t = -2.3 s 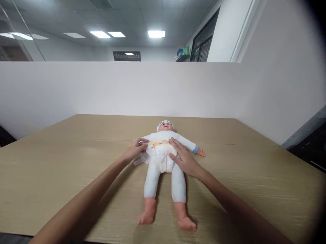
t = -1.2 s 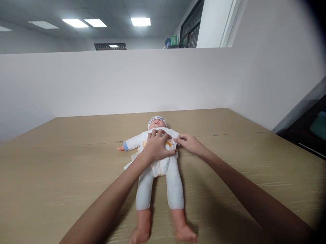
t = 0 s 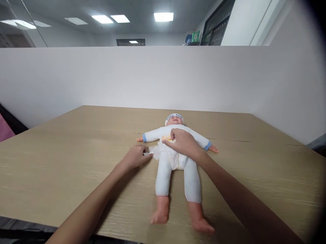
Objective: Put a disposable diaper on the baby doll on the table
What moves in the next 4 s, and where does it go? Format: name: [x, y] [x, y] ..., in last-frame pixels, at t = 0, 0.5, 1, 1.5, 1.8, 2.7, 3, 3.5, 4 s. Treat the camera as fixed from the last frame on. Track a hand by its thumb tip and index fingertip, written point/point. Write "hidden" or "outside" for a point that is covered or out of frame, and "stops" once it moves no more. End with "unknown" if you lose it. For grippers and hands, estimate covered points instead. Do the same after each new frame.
left hand: [152, 154]/[145, 156] [171, 131]/[168, 140] [168, 134]/[163, 139] [175, 172]/[173, 174] [179, 166]/[167, 164] [173, 164]/[167, 158] [173, 162]/[164, 153] [172, 158]/[173, 156] [171, 155]/[167, 156]
right hand: [165, 139]/[174, 139] [166, 137]/[174, 142] [172, 133]/[175, 135] [184, 175]/[183, 175] [182, 165]/[186, 169] [182, 169]/[184, 167] [186, 166]/[191, 161] [184, 164]/[186, 168] [184, 161]/[188, 165]

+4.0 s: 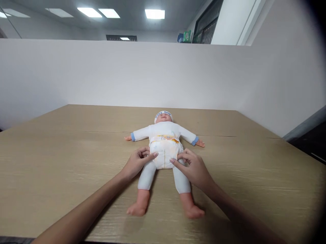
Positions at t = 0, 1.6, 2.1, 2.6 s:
baby doll in white outfit: [165, 142] outside outside outside
white disposable diaper: [165, 152] outside outside hidden
left hand: [159, 153]/[155, 155] outside unknown
right hand: [172, 158]/[176, 162] [250, 206]/[230, 178] outside outside

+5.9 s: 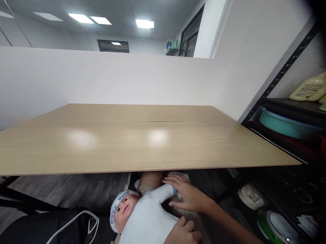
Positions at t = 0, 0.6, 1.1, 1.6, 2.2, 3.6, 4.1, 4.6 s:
baby doll in white outfit: [155, 227] [154, 243] [170, 199] [167, 181] [159, 151] [157, 120] stops
left hand: [154, 216]/[163, 200] [150, 214]/[156, 178] [132, 186]/[129, 162] [139, 165]/[142, 152] [138, 142]/[132, 141] [139, 119]/[136, 116] [132, 121]/[131, 119] [130, 119]/[130, 120]
right hand: [171, 208]/[163, 182] [174, 215]/[161, 197] [188, 166]/[181, 157] [191, 160]/[196, 163] [181, 142]/[183, 142] [172, 118]/[176, 118] [178, 122]/[180, 118] [181, 122]/[181, 119]

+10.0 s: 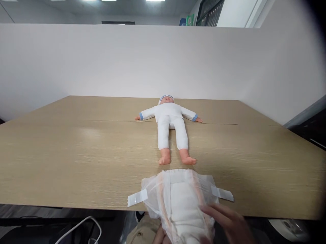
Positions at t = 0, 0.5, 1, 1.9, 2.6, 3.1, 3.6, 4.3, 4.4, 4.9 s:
baby doll in white outfit: [169, 116] [169, 116] [169, 116] [169, 109] [162, 108] [166, 109] [167, 114] [167, 114] [167, 114] [169, 118]
white disposable diaper: hidden [180, 202] [180, 204] [173, 180] [169, 154] [167, 138] stops

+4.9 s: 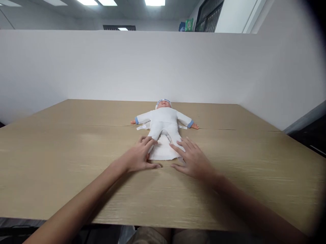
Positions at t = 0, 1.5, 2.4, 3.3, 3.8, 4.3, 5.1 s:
white disposable diaper: [164, 147] [164, 134] [165, 139] [164, 136] [161, 137] stops
left hand: [159, 166]/[158, 147] [156, 120]/[156, 125] [181, 135]/[178, 126] [158, 125]/[157, 119] [144, 139]/[137, 140] [152, 120]/[147, 128] [150, 122]/[148, 124]
right hand: [173, 163]/[170, 145] [175, 122]/[174, 124] [189, 132]/[195, 140] [174, 137]/[171, 124] [163, 123]/[164, 125] [151, 130]/[158, 130] [167, 125]/[164, 125]

